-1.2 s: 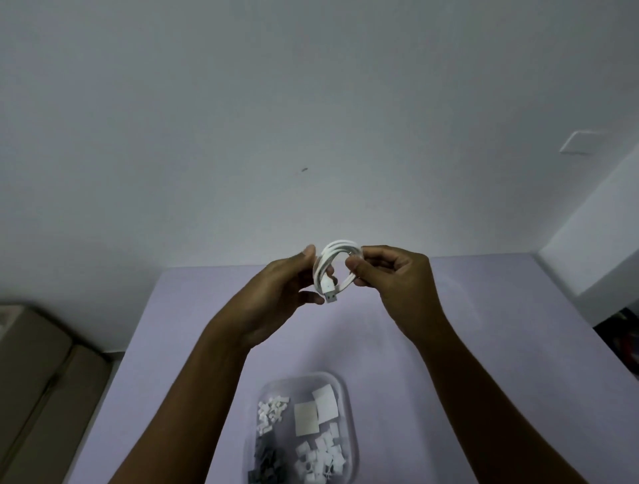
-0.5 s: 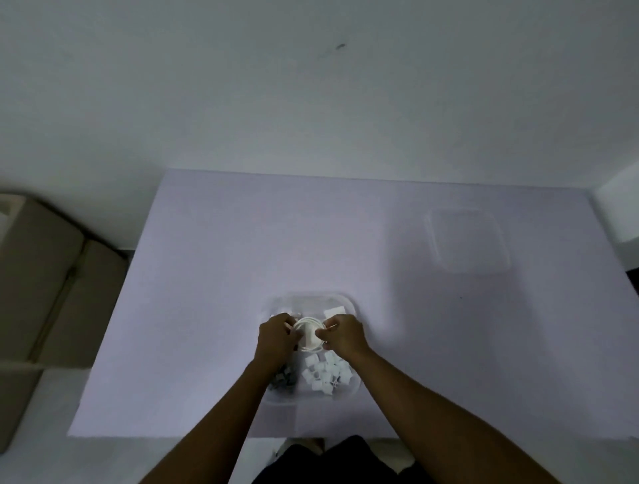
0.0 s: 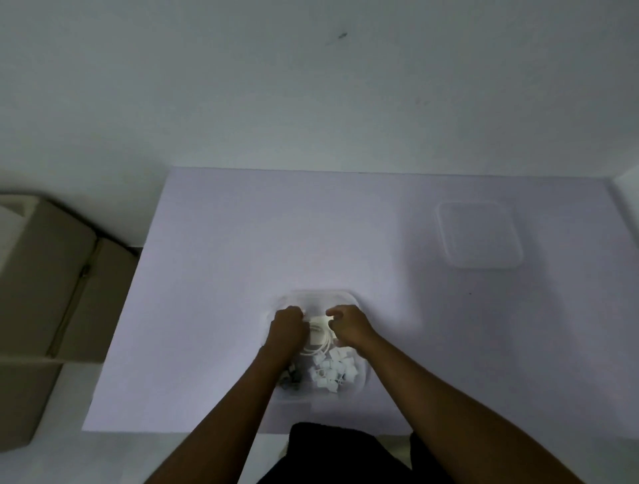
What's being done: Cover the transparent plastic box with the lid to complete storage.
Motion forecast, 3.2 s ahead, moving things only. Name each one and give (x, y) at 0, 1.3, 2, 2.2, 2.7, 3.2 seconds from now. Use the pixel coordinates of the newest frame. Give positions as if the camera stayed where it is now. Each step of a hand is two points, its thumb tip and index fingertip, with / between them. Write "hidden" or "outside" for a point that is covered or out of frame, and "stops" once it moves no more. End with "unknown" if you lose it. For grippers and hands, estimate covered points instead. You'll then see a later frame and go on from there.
transparent plastic lid: (480, 236) (475, 244) (349, 300) (316, 340) (315, 343) (350, 322)
left hand: (303, 317)/(301, 316) (443, 235)/(427, 232) (313, 281)/(296, 277) (277, 318)/(261, 313) (274, 334)/(259, 329) (311, 307)/(297, 302)
right hand: (331, 323)/(324, 315) (506, 247)/(507, 250) (394, 290)/(393, 302) (356, 323)/(371, 347) (350, 329)/(353, 338) (388, 316)/(396, 338)

